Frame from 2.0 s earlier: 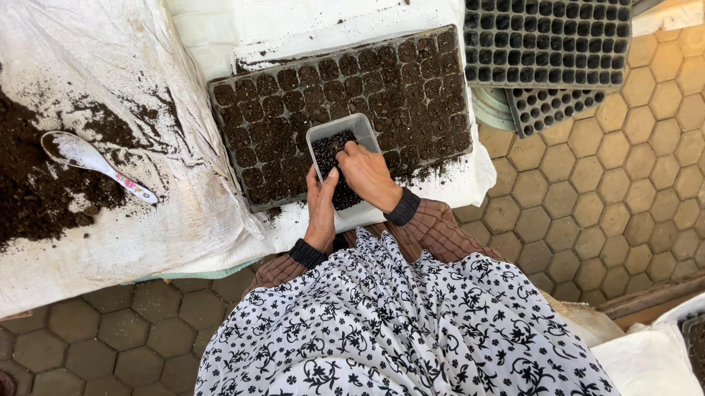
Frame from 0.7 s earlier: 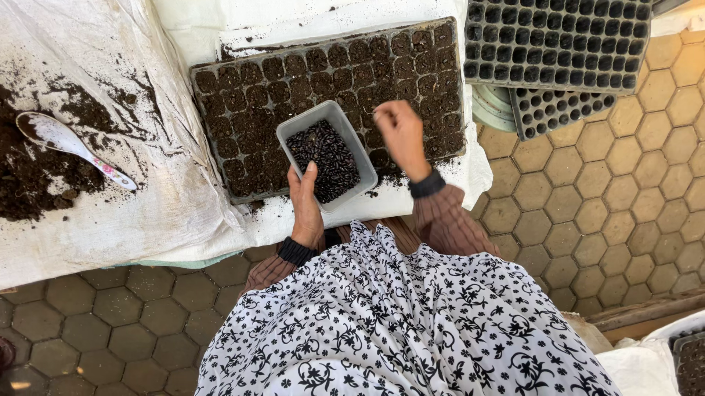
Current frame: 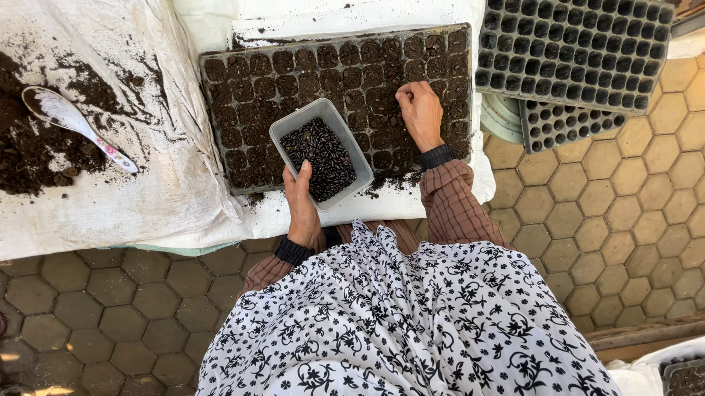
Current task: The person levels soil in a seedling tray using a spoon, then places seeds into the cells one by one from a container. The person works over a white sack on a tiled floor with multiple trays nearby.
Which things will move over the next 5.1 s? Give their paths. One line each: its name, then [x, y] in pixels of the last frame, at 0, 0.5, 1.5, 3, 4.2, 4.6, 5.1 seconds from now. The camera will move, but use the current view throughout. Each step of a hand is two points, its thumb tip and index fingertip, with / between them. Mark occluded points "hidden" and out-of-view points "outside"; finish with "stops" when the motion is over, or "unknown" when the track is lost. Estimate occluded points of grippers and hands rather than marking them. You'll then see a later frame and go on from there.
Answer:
clear plastic container of dark seeds: [321, 153] [327, 144] [325, 145] [349, 167] [327, 149] [339, 156] [351, 162]
left hand: [304, 164]/[297, 153] [314, 154]/[305, 141] [307, 151]/[301, 140] [336, 169]/[328, 155] [310, 153]/[304, 141] [327, 161]/[319, 146] [340, 164]/[330, 151]
right hand: [401, 94]/[402, 95] [338, 139]/[338, 129] [417, 111]/[418, 107] [359, 177]/[359, 172] [412, 124]/[414, 125] [342, 156]/[345, 148] [353, 165]/[352, 160]

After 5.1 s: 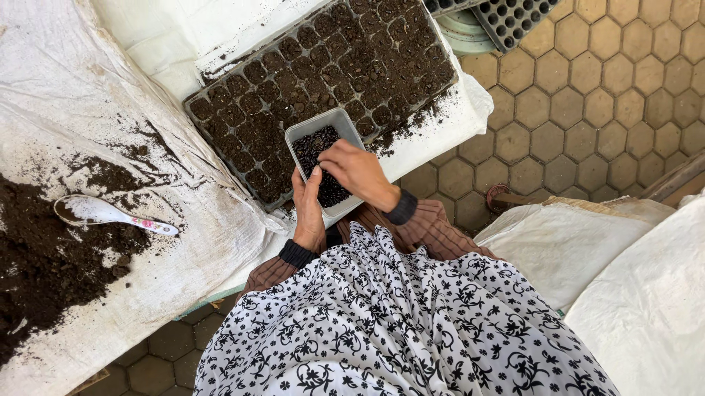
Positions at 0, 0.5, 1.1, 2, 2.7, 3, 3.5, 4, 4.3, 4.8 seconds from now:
clear plastic container of dark seeds: [326, 162] [303, 159] [310, 161] [295, 151] [283, 162] [284, 158] [286, 159] [289, 162] [284, 166] [281, 169]
left hand: [314, 170]/[304, 159] [289, 171]/[282, 160] [297, 172]/[288, 162] [279, 166]/[275, 157] [271, 179]/[265, 169] [271, 176]/[264, 166] [276, 176]/[271, 164] [275, 179]/[271, 169] [272, 185]/[268, 176] [270, 189]/[264, 181]
right hand: [329, 164]/[327, 158] [396, 108]/[399, 107] [347, 144]/[345, 140] [310, 90]/[308, 91] [314, 39]/[317, 39] [299, 91]/[298, 89] [305, 172]/[303, 168] [305, 137]/[305, 136] [321, 67]/[324, 64] [316, 61]/[320, 59]

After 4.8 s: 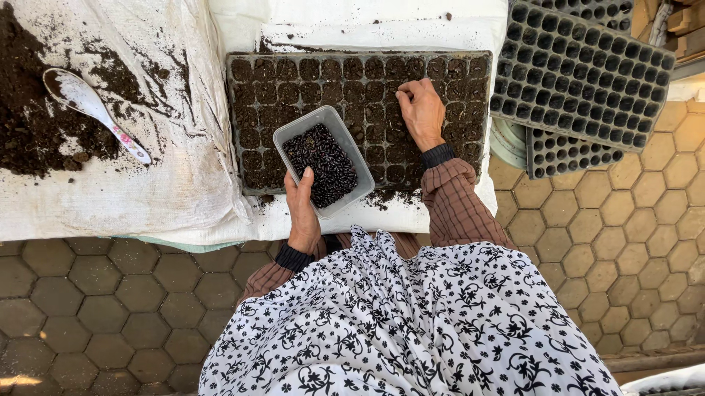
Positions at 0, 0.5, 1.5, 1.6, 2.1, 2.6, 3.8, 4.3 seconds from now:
left hand: [307, 173]/[297, 161] [322, 171]/[311, 157] [318, 168]/[312, 156] [318, 168]/[310, 157] [312, 168]/[310, 158] [321, 163]/[317, 151] [308, 167]/[307, 155] [310, 168]/[304, 156]
right hand: [400, 93]/[403, 93] [359, 148]/[361, 145] [401, 115]/[401, 114] [398, 114]/[400, 113] [400, 112]/[402, 111] [346, 156]/[344, 147] [414, 126]/[414, 123] [408, 127]/[409, 125]

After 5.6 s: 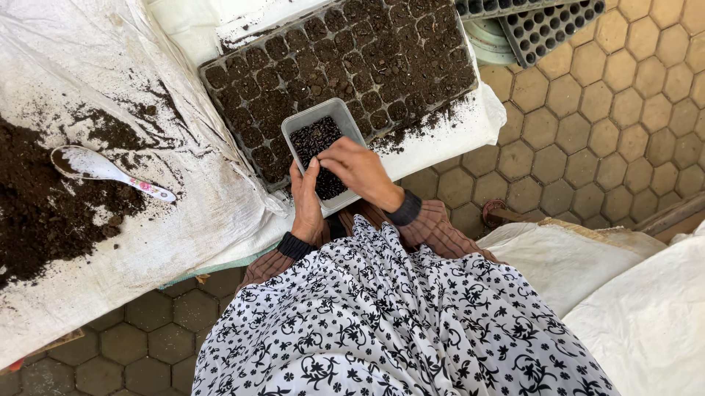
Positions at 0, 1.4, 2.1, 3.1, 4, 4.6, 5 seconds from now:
clear plastic container of dark seeds: [323, 154] [314, 153] [332, 155] [296, 142] [326, 142] [305, 120] [288, 133]
left hand: [311, 161]/[306, 152] [299, 164]/[294, 153] [321, 162]/[316, 150] [281, 155]/[273, 144] [309, 149]/[299, 138] [287, 133]/[282, 125] [273, 150]/[269, 141]
right hand: [329, 161]/[327, 154] [381, 91]/[385, 93] [333, 160]/[331, 152] [407, 111]/[407, 107] [327, 135]/[324, 126] [321, 87]/[321, 83] [335, 30]/[338, 29]

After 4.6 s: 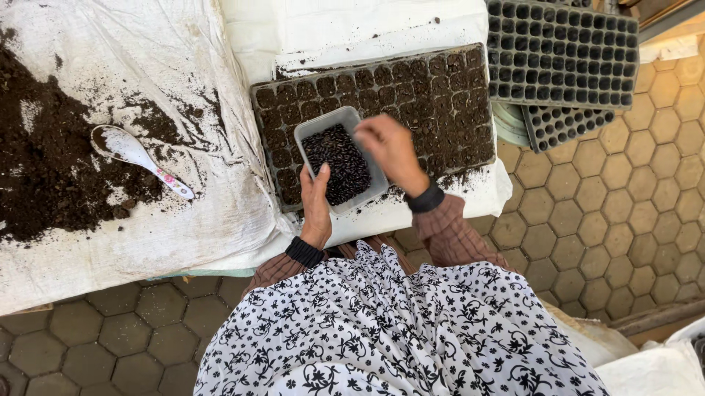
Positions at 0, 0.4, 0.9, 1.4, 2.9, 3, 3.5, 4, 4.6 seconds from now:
clear plastic container of dark seeds: [340, 160] [322, 167] [319, 168] [352, 167] [318, 184] [321, 183] [341, 173] [324, 184] [313, 190]
left hand: [323, 168]/[316, 157] [306, 180]/[300, 168] [304, 182]/[298, 170] [340, 178]/[326, 165] [303, 199]/[298, 186] [306, 195]/[299, 184] [329, 184]/[322, 170] [309, 196]/[304, 183] [298, 204]/[293, 191]
right hand: [363, 134]/[363, 130] [383, 85]/[386, 85] [384, 84]/[388, 85] [352, 160]/[351, 154] [383, 96]/[386, 95] [378, 102]/[379, 102] [346, 190]/[351, 188] [393, 121]/[392, 120] [382, 120]/[389, 119]

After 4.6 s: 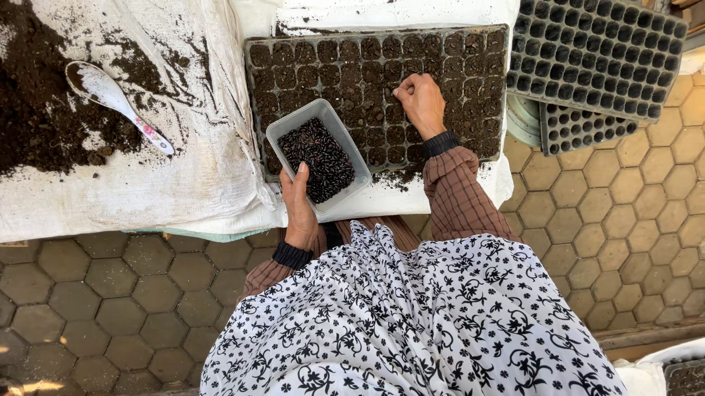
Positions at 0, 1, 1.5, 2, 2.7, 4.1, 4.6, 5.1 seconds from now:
clear plastic container of dark seeds: [318, 154] [343, 143] [321, 149] [315, 150] [350, 154] [358, 151] [369, 160] [357, 152]
left hand: [301, 166]/[296, 153] [327, 154]/[326, 142] [305, 160]/[301, 147] [299, 161]/[295, 149] [339, 161]/[331, 146] [343, 156]/[333, 143] [357, 164]/[347, 148] [343, 157]/[334, 143]
right hand: [397, 93]/[405, 93] [343, 165]/[341, 156] [401, 106]/[402, 106] [400, 109]/[404, 110] [353, 153]/[353, 144] [402, 136]/[403, 133] [362, 168]/[363, 163] [432, 149]/[432, 146]

